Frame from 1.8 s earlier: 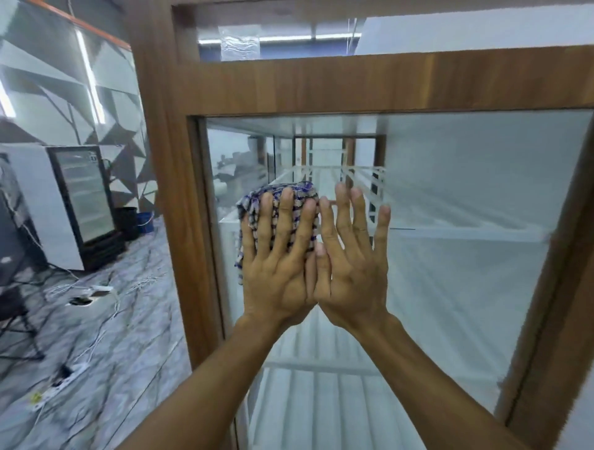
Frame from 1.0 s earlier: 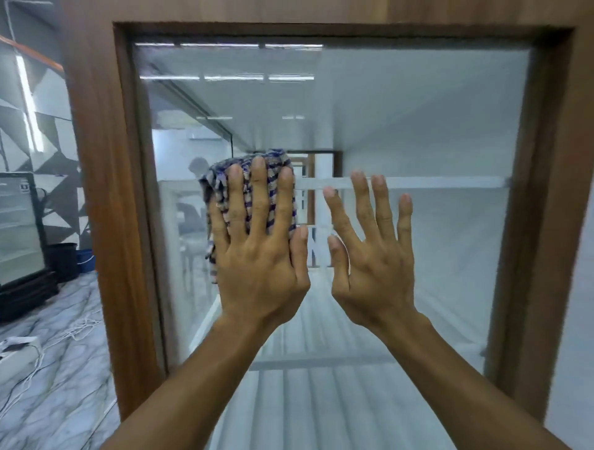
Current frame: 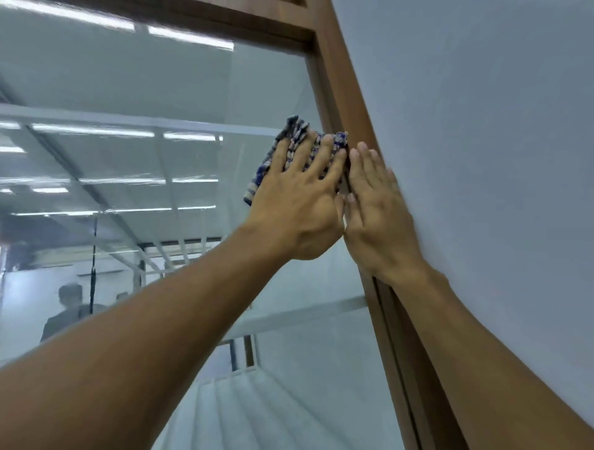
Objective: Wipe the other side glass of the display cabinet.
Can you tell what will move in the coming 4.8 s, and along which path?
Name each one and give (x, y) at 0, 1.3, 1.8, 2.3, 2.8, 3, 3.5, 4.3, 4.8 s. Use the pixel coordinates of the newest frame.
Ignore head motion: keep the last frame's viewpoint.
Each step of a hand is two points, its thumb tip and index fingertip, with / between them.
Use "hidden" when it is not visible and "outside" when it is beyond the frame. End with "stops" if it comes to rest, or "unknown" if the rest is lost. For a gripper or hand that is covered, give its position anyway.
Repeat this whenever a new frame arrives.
blue and white checkered cloth: (297, 154) outside outside (166, 164) (309, 169) (315, 184) (120, 220) (73, 289) (237, 225)
left hand: (345, 186)/(341, 140) outside (40, 222)/(18, 144) (223, 187)/(211, 127) (358, 195)/(349, 148) (361, 214)/(358, 165) (181, 251)/(179, 182) (142, 330)/(143, 245) (287, 255)/(283, 195)
right hand: (351, 189)/(355, 145) (4, 195)/(26, 128) (78, 216)/(87, 152) (263, 207)/(266, 157) (358, 208)/(365, 160) (361, 215)/(370, 168) (189, 248)/(206, 179) (187, 279)/(193, 210) (322, 265)/(330, 210)

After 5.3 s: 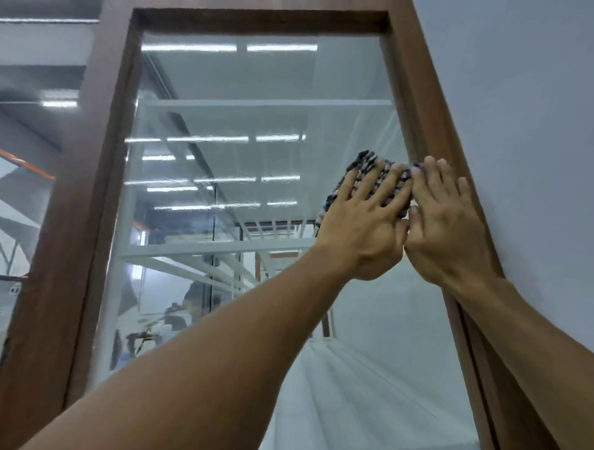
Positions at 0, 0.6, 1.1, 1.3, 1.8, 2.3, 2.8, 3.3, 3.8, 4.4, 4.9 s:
blue and white checkered cloth: (368, 185) (173, 199) (215, 211) (270, 199) (384, 212) (266, 251) (114, 284) (247, 253) (396, 261) (243, 302) (108, 341)
left hand: (408, 214)/(410, 170) (212, 222)/(207, 173) (258, 234)/(247, 184) (307, 223)/(301, 176) (430, 247)/(429, 199) (302, 282)/(299, 233) (161, 311)/(147, 254) (291, 277)/(278, 225) (443, 303)/(440, 248) (282, 339)/(276, 282) (162, 367)/(144, 308)
right hand: (417, 207)/(420, 165) (235, 218)/(248, 175) (274, 236)/(279, 193) (332, 227)/(337, 187) (440, 245)/(445, 198) (316, 274)/(320, 223) (207, 302)/(216, 248) (323, 297)/(327, 249) (473, 306)/(475, 254) (300, 322)/(306, 270) (181, 355)/(185, 296)

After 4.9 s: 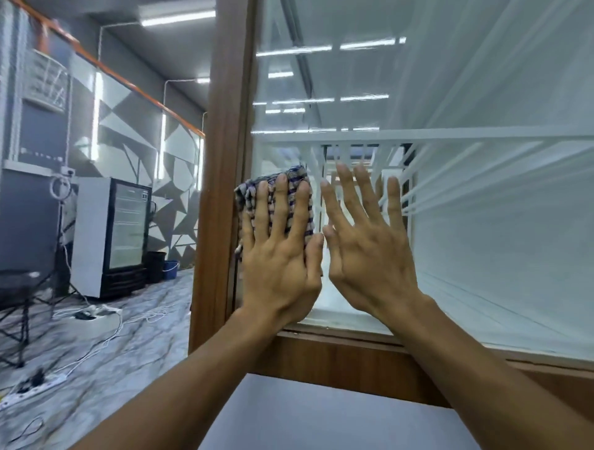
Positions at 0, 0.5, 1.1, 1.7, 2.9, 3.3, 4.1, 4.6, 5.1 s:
blue and white checkered cloth: (275, 204) (462, 178) (568, 303) (585, 323) (292, 280) (282, 271) (302, 276) (282, 74) outside
left hand: (315, 231)/(298, 182) (509, 222)/(516, 162) (589, 358)/outside outside (307, 331)/(329, 280) (310, 305)/(306, 252) (335, 314)/(329, 259) (316, 97)/(304, 49) outside
right hand: (330, 223)/(332, 176) (541, 214)/(572, 167) outside outside (329, 331)/(349, 276) (333, 313)/(338, 260) (353, 316)/(358, 255) (327, 97)/(327, 60) outside

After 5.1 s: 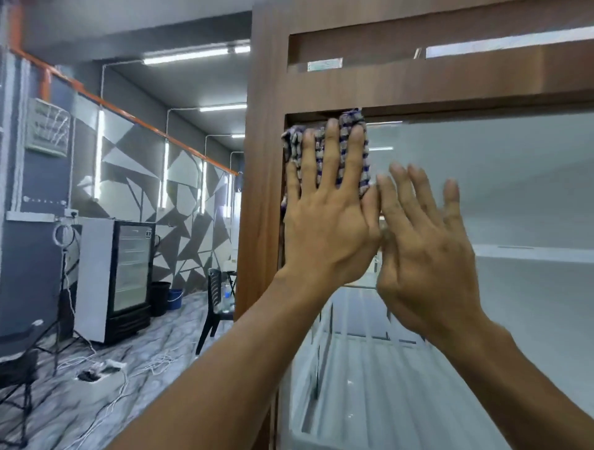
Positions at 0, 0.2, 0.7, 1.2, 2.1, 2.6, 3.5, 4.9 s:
blue and white checkered cloth: (326, 156) (332, 171) outside outside (109, 434) (183, 364) (247, 311) (269, 296)
left hand: (371, 185)/(352, 130) (375, 196)/(358, 155) (189, 442)/outside outside (111, 437)/(98, 441) (184, 368)/(178, 366) (247, 313)/(245, 311) (267, 298)/(269, 297)
right hand: (393, 232)/(392, 176) (403, 257)/(399, 205) (248, 441)/(232, 430) outside (133, 445)/(138, 443) (196, 370)/(200, 371) (252, 313)/(252, 315) (271, 295)/(271, 295)

